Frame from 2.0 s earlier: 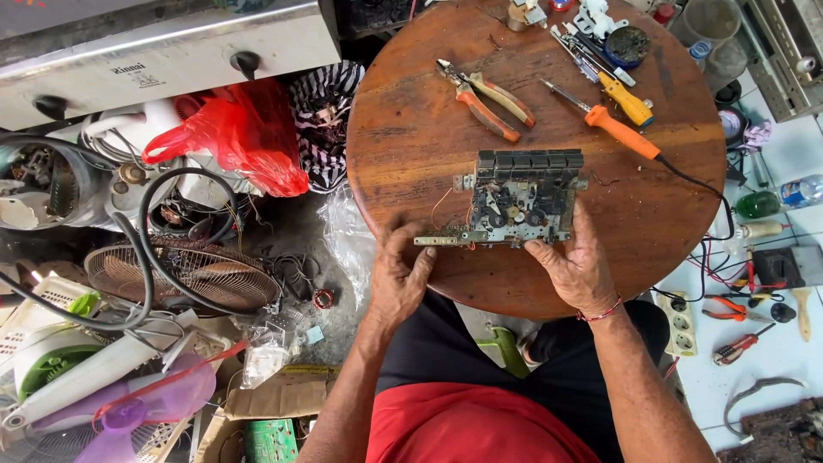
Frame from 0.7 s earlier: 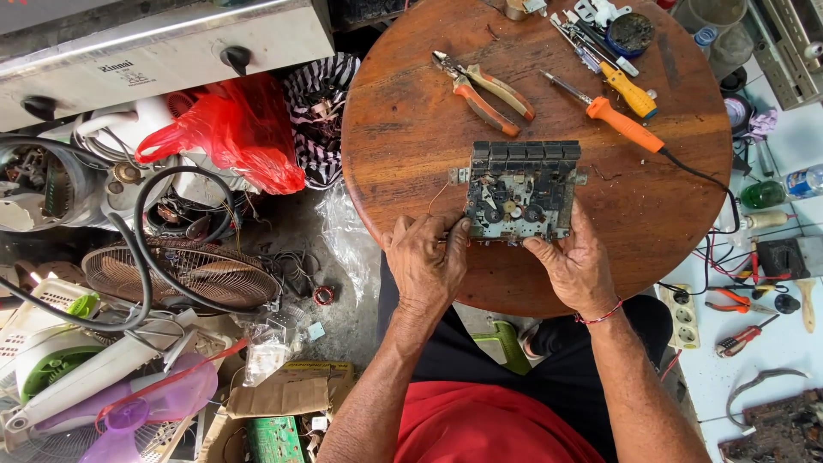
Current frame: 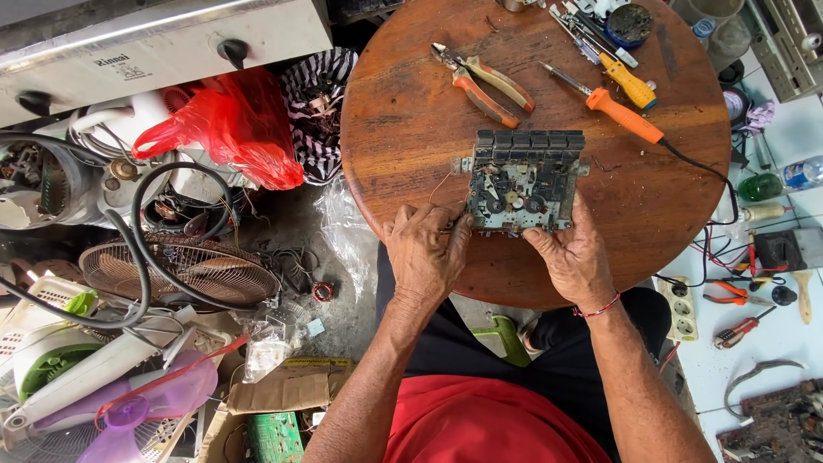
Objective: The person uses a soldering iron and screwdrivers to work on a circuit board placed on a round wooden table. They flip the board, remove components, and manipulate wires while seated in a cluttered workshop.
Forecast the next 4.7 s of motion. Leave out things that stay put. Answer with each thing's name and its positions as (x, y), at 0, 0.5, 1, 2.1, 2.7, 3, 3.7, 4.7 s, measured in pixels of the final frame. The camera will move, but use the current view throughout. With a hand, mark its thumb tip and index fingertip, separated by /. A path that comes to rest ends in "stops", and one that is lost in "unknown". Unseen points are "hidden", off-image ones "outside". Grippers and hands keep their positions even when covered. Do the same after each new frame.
cassette deck mechanism with green circuit board: (522, 184) (504, 214) (500, 202) (492, 182) (497, 185) (505, 187) (508, 197) (514, 180)
yellow-handled screwdriver: (626, 81) (626, 81) (626, 81) (600, 258) (518, 253) (526, 263) (556, 277) (559, 251)
left hand: (472, 217)/(458, 224) (466, 228)/(459, 226) (462, 218)/(459, 220) (457, 222)/(443, 226) (463, 226)/(458, 229) (471, 229)/(468, 229) (489, 243)/(478, 242) (492, 227)/(480, 229)
right hand: (535, 236)/(567, 190) (510, 251)/(537, 193) (651, 90)/(657, 82) (632, 287)/(640, 241) (544, 279)/(548, 244) (550, 305)/(548, 260) (567, 300)/(552, 260) (577, 295)/(584, 269)

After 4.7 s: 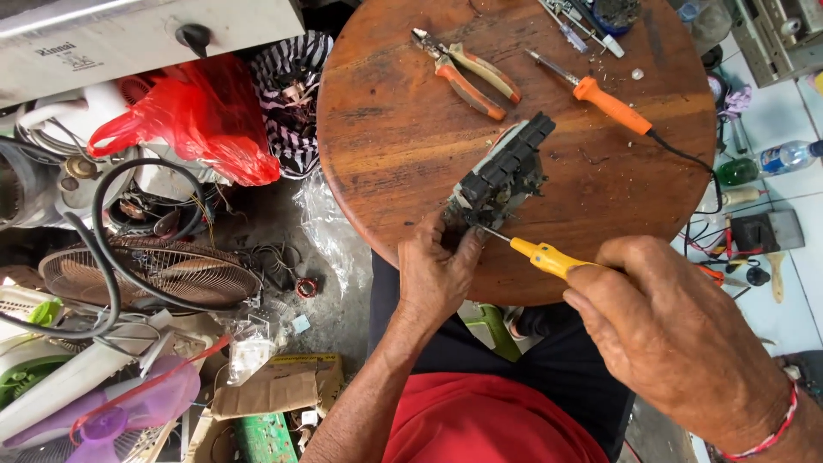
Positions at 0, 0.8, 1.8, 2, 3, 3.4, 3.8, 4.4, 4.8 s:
cassette deck mechanism with green circuit board: (500, 177) (491, 179) (487, 179) (487, 182) (484, 176) (483, 174) (482, 173) (476, 169) (478, 162)
yellow-handled screwdriver: (553, 261) (549, 263) (522, 252) (510, 251) (509, 239) (519, 244) (509, 234) hidden hidden
left hand: (479, 228)/(467, 230) (470, 229)/(464, 223) (466, 230)/(457, 231) (464, 231)/(457, 232) (461, 226)/(450, 235) (460, 225)/(449, 235) (461, 224)/(449, 236) (443, 220)/(451, 232) (436, 214)/(447, 235)
right hand: (570, 300)/(578, 274) (542, 304)/(570, 244) (542, 290)/(524, 248) (543, 289)/(523, 251) (536, 262)/(525, 235) (523, 273)/(523, 227) (557, 254)/(525, 236) (468, 226)/(468, 215) (463, 221)/(468, 218)

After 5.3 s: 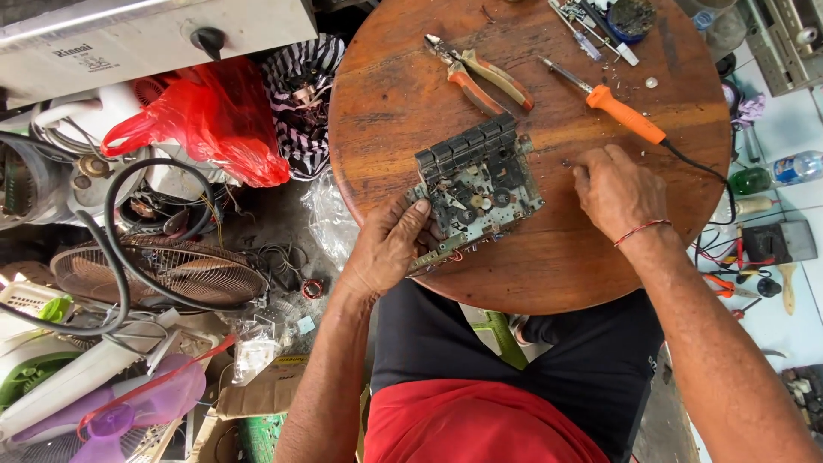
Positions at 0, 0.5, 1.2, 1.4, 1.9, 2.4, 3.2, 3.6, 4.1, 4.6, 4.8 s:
cassette deck mechanism with green circuit board: (477, 192) (484, 200) (489, 200) (492, 202) (496, 202) (497, 204) stops
yellow-handled screwdriver: hidden hidden (553, 161) (557, 166) (561, 171) (564, 177) (565, 184) (567, 190) (568, 187) (568, 186) (566, 179)
left hand: (426, 204)/(437, 229) (434, 224)/(434, 236) (433, 236)/(431, 229) (450, 237)/(427, 216) (472, 248)/(438, 219) (462, 246)/(440, 223) (437, 231)/(434, 233) (439, 228)/(435, 229) (442, 236)/(424, 203) (468, 163)/(442, 197) (474, 160)/(464, 185)
right hand: (578, 173)/(581, 165) (493, 174)/(487, 131) (502, 173)/(512, 132) (505, 176)/(515, 134) (508, 178)/(519, 136) (509, 183)/(519, 141) (512, 189)/(526, 147) (525, 187)/(519, 146) (520, 193)/(520, 150) (521, 182)/(513, 153) (520, 176)/(510, 143)

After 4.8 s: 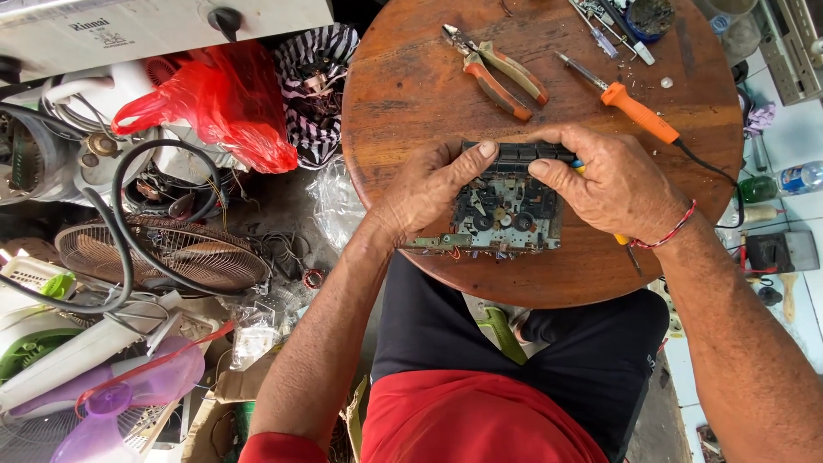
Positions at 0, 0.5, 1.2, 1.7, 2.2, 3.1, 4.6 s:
cassette deck mechanism with green circuit board: (508, 199) (502, 196) (501, 208) (502, 206) (516, 203) (491, 216) (495, 204)
yellow-handled screwdriver: (581, 171) (698, 152) (543, 193) (542, 203) (583, 220) (614, 289) (627, 299)
left hand: (491, 146)/(478, 173) (472, 140)/(465, 177) (470, 149)/(471, 188) (478, 149)/(479, 181) (488, 151)/(448, 191) (537, 276)/(503, 227) (427, 217)/(423, 217)
right hand: (535, 166)/(526, 134) (688, 148)/(687, 68) (536, 200)/(540, 155) (532, 215)/(544, 174) (564, 241)/(605, 202) (630, 302)/(640, 291) (636, 308)/(639, 298)

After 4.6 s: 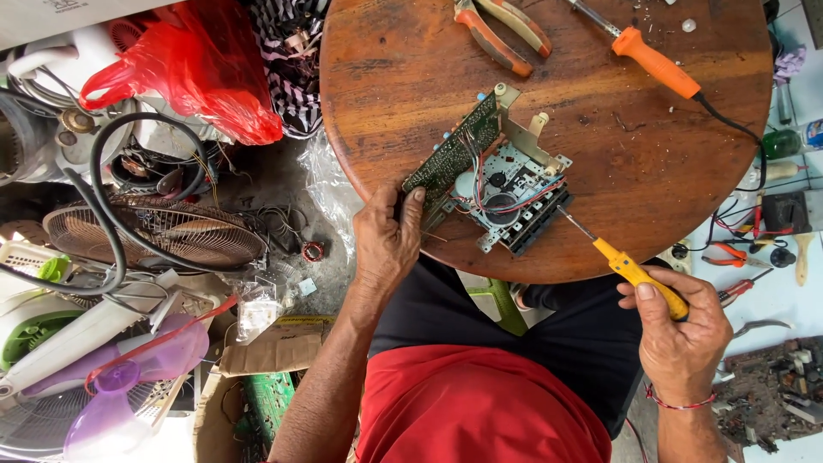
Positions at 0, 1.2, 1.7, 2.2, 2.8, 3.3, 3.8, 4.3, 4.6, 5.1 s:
cassette deck mechanism with green circuit board: (491, 175) (510, 171) (495, 157) (497, 192) (502, 179) (501, 179) (487, 184) (494, 154) stops
yellow-handled screwdriver: (634, 274) (605, 277) (588, 262) (567, 276) (602, 240) (607, 227) (588, 183) (598, 186) stops
cutting pliers with orange and beige handles: (495, 26) (495, 26) (495, 26) (495, 26) (495, 26) (495, 26) (495, 26) (495, 26) (476, 11) outside
left hand: (416, 192)/(414, 192) (437, 205)/(450, 198) (433, 210)/(444, 205) (411, 193)/(400, 179) (461, 214)/(459, 154) (457, 208)/(457, 172) (444, 191)/(447, 182) (422, 186)/(407, 163) (420, 178)/(421, 171) (442, 146)/(443, 135)
right hand: (644, 284)/(647, 272) (613, 294)/(631, 280) (588, 274)/(611, 261) (562, 272)/(574, 263) (596, 233)/(607, 225) (616, 223)/(621, 217) (585, 202)/(590, 187) (500, 41)/outside (485, 69)/outside (492, 19)/outside

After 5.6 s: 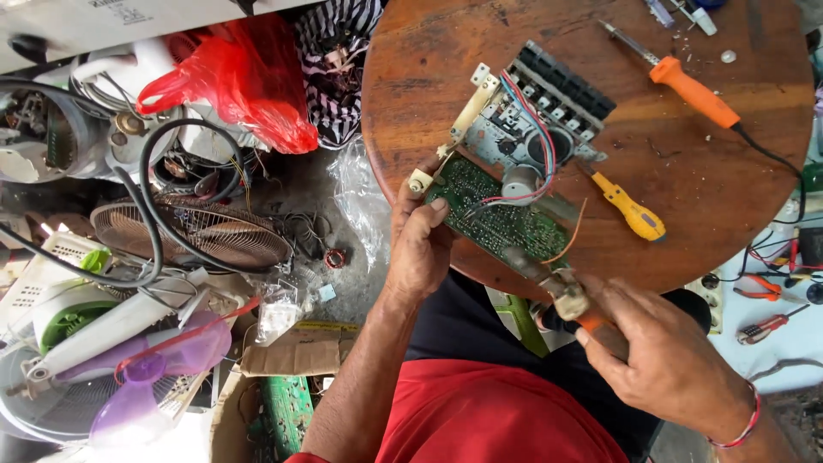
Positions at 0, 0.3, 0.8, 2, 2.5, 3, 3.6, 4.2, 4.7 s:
cassette deck mechanism with green circuit board: (517, 157) (562, 165) (588, 182) (567, 162) (572, 149) (555, 155) (544, 159) stops
cutting pliers with orange and beige handles: (568, 296) (595, 276) (589, 296) (575, 277) (580, 279) (556, 282) (566, 293) (572, 291) (580, 277)
left hand: (443, 206)/(439, 163) (471, 240)/(466, 177) (485, 256)/(484, 193) (483, 239)/(474, 175) (494, 238)/(482, 186) (491, 240)/(476, 175) (476, 248)/(459, 185) (482, 261)/(467, 194) (485, 266)/(472, 201)
right hand: (586, 334)/(572, 286) (636, 326)/(626, 243) (613, 318)/(618, 257) (617, 308)/(605, 253) (608, 329)/(606, 262) (591, 322)/(571, 280) (594, 337)/(585, 273) (601, 336)/(598, 261) (622, 327)/(622, 247)

